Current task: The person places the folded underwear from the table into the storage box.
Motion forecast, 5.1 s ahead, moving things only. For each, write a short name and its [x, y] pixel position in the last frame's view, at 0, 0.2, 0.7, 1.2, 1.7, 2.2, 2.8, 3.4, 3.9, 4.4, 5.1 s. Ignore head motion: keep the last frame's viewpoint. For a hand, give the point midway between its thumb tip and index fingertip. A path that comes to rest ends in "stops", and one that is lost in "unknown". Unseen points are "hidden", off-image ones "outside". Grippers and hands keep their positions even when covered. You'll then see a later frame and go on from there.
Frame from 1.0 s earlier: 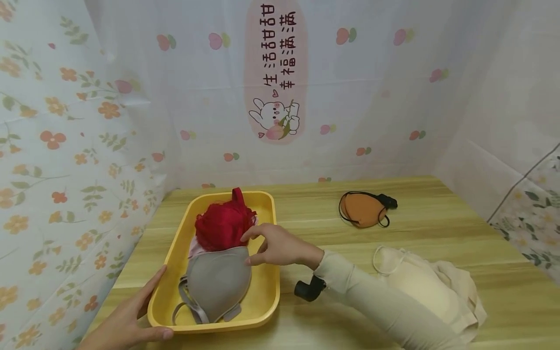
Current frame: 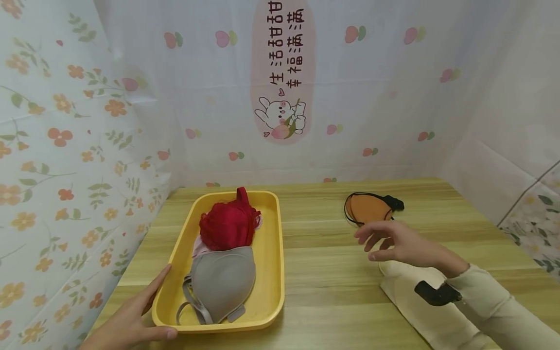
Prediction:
cream folded bra: [431, 298] [431, 298] [431, 298] [431, 298] [431, 298] [433, 301] [430, 298] [430, 298] [414, 276] [378, 264] [350, 246]
right hand: [364, 249] [386, 249] [419, 266] [425, 278] [425, 288] [422, 287] [419, 284] [422, 276] [414, 254] [385, 239] [356, 225]

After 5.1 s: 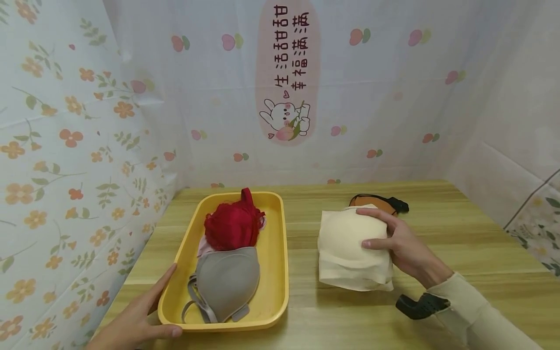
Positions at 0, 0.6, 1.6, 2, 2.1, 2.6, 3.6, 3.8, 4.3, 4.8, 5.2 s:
cream folded bra: [354, 247] [315, 239] [258, 248] [237, 260] [236, 264] [234, 274] stops
right hand: [360, 226] [322, 216] [266, 223] [244, 236] [240, 241] [236, 251] [245, 254] [250, 245] [286, 202] [317, 186] [340, 184]

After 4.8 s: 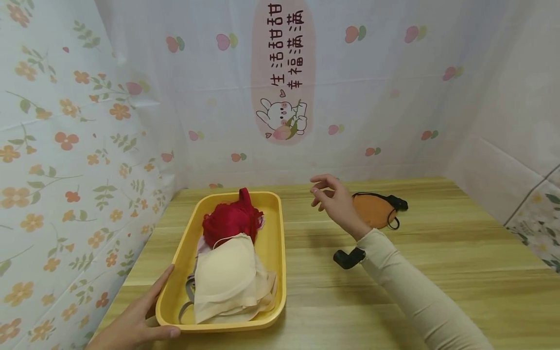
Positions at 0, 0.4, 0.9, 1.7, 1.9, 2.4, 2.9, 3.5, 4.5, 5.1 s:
orange bra with black straps: [374, 210] [374, 210] [374, 210] [374, 210] [374, 210] [372, 210] [373, 208] [372, 209] [366, 201] [348, 197]
right hand: [314, 185] [337, 183] [371, 185] [381, 201] [383, 200] [377, 203] [377, 204] [379, 203] [370, 194] [351, 192]

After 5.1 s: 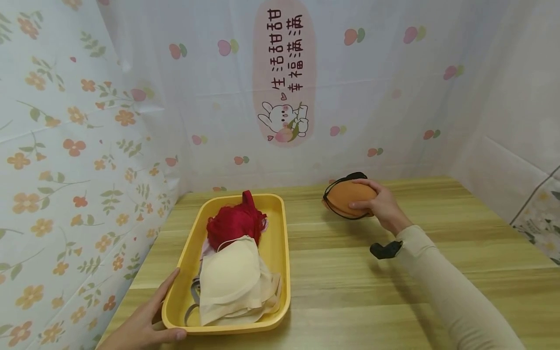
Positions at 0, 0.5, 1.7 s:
orange bra with black straps: [349, 197] [331, 198] hidden
right hand: [354, 192] [334, 193] unknown

